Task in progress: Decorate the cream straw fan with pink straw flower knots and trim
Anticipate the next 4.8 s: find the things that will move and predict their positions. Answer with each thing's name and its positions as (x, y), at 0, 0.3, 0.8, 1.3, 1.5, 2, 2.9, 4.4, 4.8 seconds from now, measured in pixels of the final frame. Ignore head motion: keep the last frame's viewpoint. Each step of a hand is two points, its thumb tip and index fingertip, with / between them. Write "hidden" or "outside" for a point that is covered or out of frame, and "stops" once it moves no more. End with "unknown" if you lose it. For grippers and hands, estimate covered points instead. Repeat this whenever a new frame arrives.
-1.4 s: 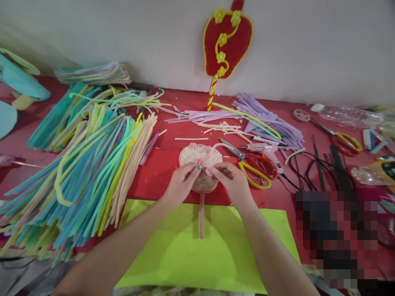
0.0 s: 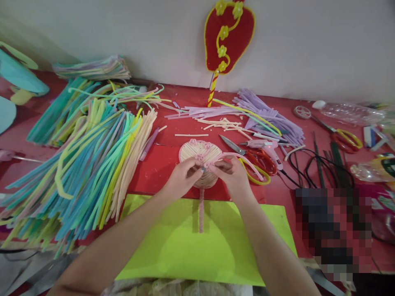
pink fuzzy straw with flower knot: (207, 165) (207, 166) (204, 167) (203, 169) (203, 171) (206, 174) (209, 173) (207, 173) (210, 172)
left hand: (202, 170)/(205, 171) (203, 169)/(205, 171) (203, 171)/(202, 172) (193, 159)/(194, 159) (193, 162)/(195, 162) (202, 173)/(203, 173) (205, 175)/(207, 173) (174, 150)/(178, 147) (204, 180)/(210, 172)
right hand: (211, 166)/(220, 160) (209, 168)/(219, 161) (205, 176)/(213, 168) (207, 172)/(216, 169) (208, 176)/(215, 172) (209, 177)/(210, 176) (211, 174)/(218, 171) (212, 173)/(212, 174) (213, 173)/(212, 172)

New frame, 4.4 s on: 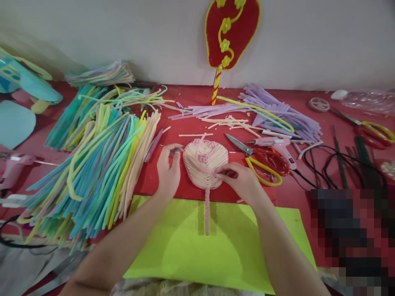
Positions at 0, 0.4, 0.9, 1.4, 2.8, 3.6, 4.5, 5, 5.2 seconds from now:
pink fuzzy straw with flower knot: (212, 174) (215, 173) (210, 173) (211, 173) (211, 172) (212, 173) (207, 167) stops
left hand: (177, 152)/(181, 148) (209, 181)/(215, 172) (206, 176)/(210, 175) (209, 177)/(211, 178) (210, 177)/(210, 176) (200, 168)/(198, 160) (207, 168)/(204, 171) (204, 166)/(205, 167) (207, 170)/(206, 166)
right hand: (217, 174)/(217, 175) (218, 174)/(217, 173) (217, 174)/(215, 172) (218, 175)/(217, 173) (217, 176)/(217, 170) (218, 174)/(219, 173) (212, 170)/(213, 171) (214, 168)/(215, 169) (214, 167)/(215, 168)

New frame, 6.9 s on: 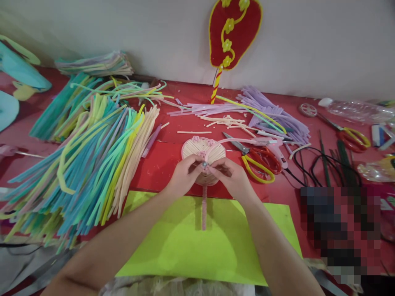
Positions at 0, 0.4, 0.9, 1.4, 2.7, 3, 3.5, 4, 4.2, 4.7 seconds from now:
left hand: (205, 166)/(205, 167) (207, 167)/(208, 164) (206, 166)/(204, 164) (206, 167)/(204, 163) (206, 166)/(202, 161) (205, 165)/(203, 163) (208, 168)/(207, 162) (205, 165)/(203, 160) stops

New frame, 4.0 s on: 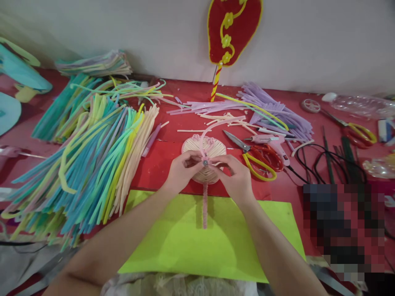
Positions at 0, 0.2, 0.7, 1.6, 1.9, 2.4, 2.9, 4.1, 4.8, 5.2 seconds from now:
left hand: (206, 163)/(203, 158) (206, 164)/(203, 159) (207, 164)/(203, 158) (211, 169)/(209, 159) (209, 168)/(208, 159) (208, 168)/(210, 159) (209, 169)/(211, 162) (206, 162)/(203, 161) stops

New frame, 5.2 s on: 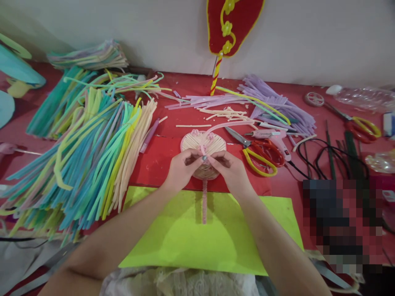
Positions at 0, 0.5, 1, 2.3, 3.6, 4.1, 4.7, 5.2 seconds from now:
right hand: (209, 158)/(210, 160) (211, 158)/(212, 160) (212, 156)/(211, 156) (216, 154)/(213, 151) (214, 163)/(210, 163) (214, 162)/(210, 164) (212, 162)/(213, 162) (211, 164)/(210, 165)

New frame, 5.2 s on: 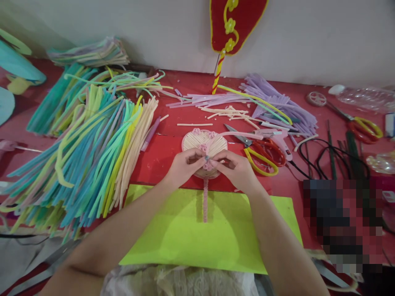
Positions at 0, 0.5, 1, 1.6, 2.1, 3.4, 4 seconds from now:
pink fuzzy straw with flower knot: (207, 160) (207, 158) (206, 156) (205, 152) (195, 147) (202, 161) (202, 161)
pink hot glue gun: (278, 136) (278, 136) (278, 136) (278, 136) hidden (246, 151) (246, 153)
left hand: (209, 159)/(207, 161) (208, 159)/(206, 160) (205, 159)/(202, 157) (204, 157)/(201, 155) (197, 150)/(192, 149) (199, 160)/(196, 162) (198, 161)/(196, 162)
right hand: (212, 163)/(212, 164) (213, 162)/(213, 163) (247, 144)/(242, 145) (293, 147)/(292, 147) unknown

